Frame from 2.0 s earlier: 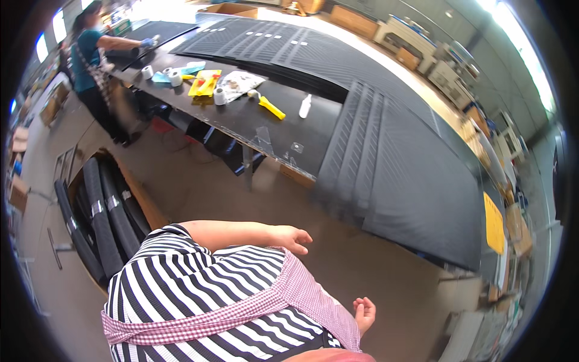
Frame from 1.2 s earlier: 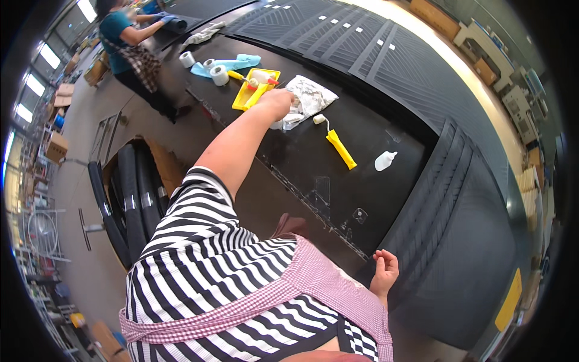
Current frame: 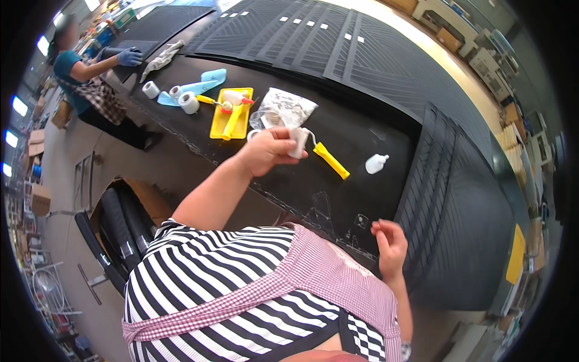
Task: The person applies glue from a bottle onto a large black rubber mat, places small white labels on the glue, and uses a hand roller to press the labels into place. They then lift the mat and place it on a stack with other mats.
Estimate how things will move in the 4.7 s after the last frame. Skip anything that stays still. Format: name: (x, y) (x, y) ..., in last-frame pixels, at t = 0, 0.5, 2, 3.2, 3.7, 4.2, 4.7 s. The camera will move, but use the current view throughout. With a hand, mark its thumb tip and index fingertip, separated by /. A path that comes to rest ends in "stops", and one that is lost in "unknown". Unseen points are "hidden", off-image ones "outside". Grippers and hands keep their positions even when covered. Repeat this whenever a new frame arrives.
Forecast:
white glue bottle: (375, 164) (375, 164) (443, 266) (473, 275) (461, 211) (458, 204) (458, 202)
stack of small white labels: (298, 142) (337, 203) (360, 245) (408, 249) (398, 232) stops
left hand: (295, 142)/(302, 136) (340, 200)/(348, 197) (364, 247)/(366, 245) (411, 248)/(412, 246) (396, 231)/(401, 228) (395, 235)/(401, 232) (395, 235)/(402, 233)
right hand: (379, 232)/(379, 223) (350, 197)/(340, 187) (440, 274)/(441, 264) (477, 276)/(471, 270) (458, 207)/(456, 208) (455, 201)/(453, 200) (458, 197)/(452, 197)

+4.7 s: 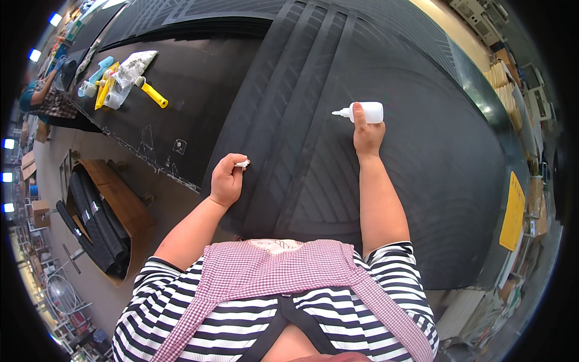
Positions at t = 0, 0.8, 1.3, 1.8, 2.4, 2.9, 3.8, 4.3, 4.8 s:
right hand: (357, 104)/(354, 108) (357, 102)/(355, 105) (356, 104)/(355, 108) (354, 109)/(353, 113) (368, 108)/(366, 110) (363, 106)/(362, 110) (356, 112)/(355, 115) (360, 113)/(359, 115) (363, 104)/(359, 108)

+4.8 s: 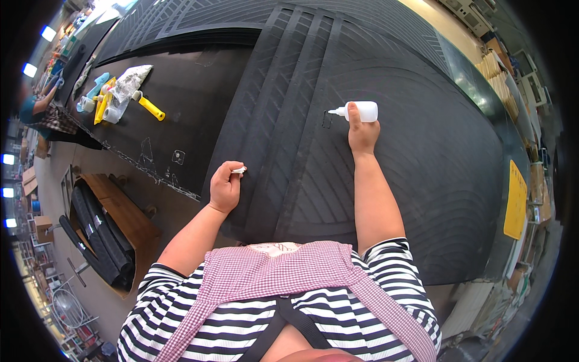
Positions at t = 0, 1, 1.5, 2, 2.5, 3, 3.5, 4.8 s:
white glue bottle: (359, 111) (359, 114) (383, 118) (376, 133) (400, 156) (401, 160) (399, 167) (399, 167)
stack of small white labels: (239, 170) (238, 171) (248, 169) (247, 165) (246, 161) (245, 155) (253, 161) (266, 160)
left hand: (237, 171)/(242, 166) (236, 171)/(241, 167) (247, 169)/(251, 167) (246, 170)/(248, 162) (245, 163)/(247, 157) (246, 152)/(249, 142) (258, 160)/(257, 146) (278, 162)/(280, 159)
right hand: (353, 104)/(350, 108) (352, 107)/(351, 111) (384, 113)/(379, 109) (387, 124)/(369, 135) (408, 153)/(395, 156) (411, 162)/(394, 153) (337, 165)/(328, 166) (331, 133)/(331, 134)

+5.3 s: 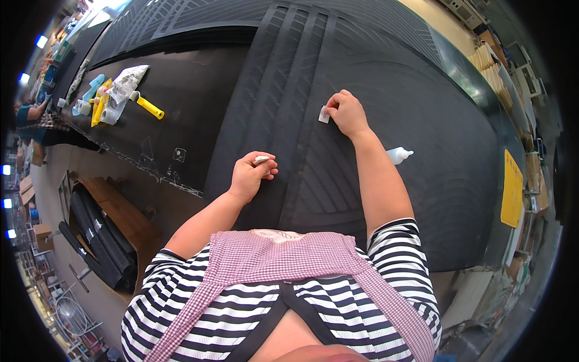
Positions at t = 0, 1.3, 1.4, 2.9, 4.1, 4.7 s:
yellow-handled hand roller: (147, 106) (147, 106) (147, 106) (332, 144) (340, 148) (333, 156)
stack of small white labels: (261, 160) (227, 158) (199, 154) (279, 196) (281, 198) hidden
left hand: (272, 161)/(274, 158) (220, 147)/(226, 147) (202, 144)/(208, 143) (279, 199)/(283, 198) (279, 199)/(283, 199) unknown
right hand: (327, 109)/(330, 109) (328, 168)/(330, 169) (321, 170)/(324, 171) (326, 151)/(336, 136) (338, 148)/(345, 133) (329, 161)/(337, 145)

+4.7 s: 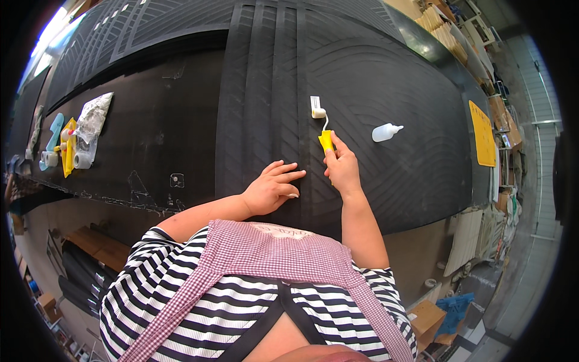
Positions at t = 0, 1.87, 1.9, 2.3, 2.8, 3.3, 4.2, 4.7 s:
white glue bottle: (385, 132) (298, 84) (297, 83) (300, 85) (309, 87) (310, 93) (316, 91) (316, 91)
yellow-handled hand roller: (327, 143) (217, 166) stops
right hand: (328, 149)/(331, 133) (298, 86)/(302, 79) (296, 86)/(299, 78) (290, 88)/(301, 84) (304, 83)/(306, 86) (304, 89)/(305, 91) (310, 86)/(312, 88) (311, 86)/(314, 89)

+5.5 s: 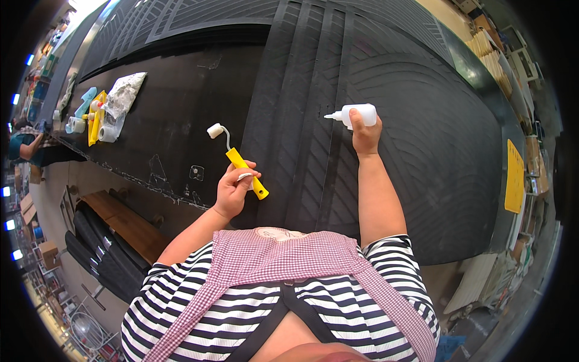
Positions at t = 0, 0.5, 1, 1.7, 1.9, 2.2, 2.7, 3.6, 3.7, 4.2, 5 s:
white glue bottle: (356, 115) (356, 116) (353, 105) (352, 110) (354, 109) (358, 114) (404, 140) (400, 148) stops
yellow-handled hand roller: (241, 166) (240, 165) (240, 164) (241, 164) (241, 165) (241, 164) (241, 162) (274, 151) (270, 151) (275, 143) (276, 150)
stack of small white labels: (245, 176) (245, 176) (244, 176) (245, 176) (244, 177) (244, 174) (244, 171) (275, 161) (271, 159) (286, 156) (274, 154)
small white label: hidden hidden hidden hidden hidden hidden hidden (287, 154) (294, 152) (305, 158) (324, 142)
right hand: (351, 110)/(351, 111) (351, 110)/(352, 112) (347, 98)/(350, 100) (347, 103)/(349, 105) (350, 102)/(351, 105) (357, 107)/(356, 110) (405, 135)/(398, 136) (288, 162)/(293, 162) (293, 158)/(296, 159) (306, 159)/(304, 153) (329, 135)/(328, 136)

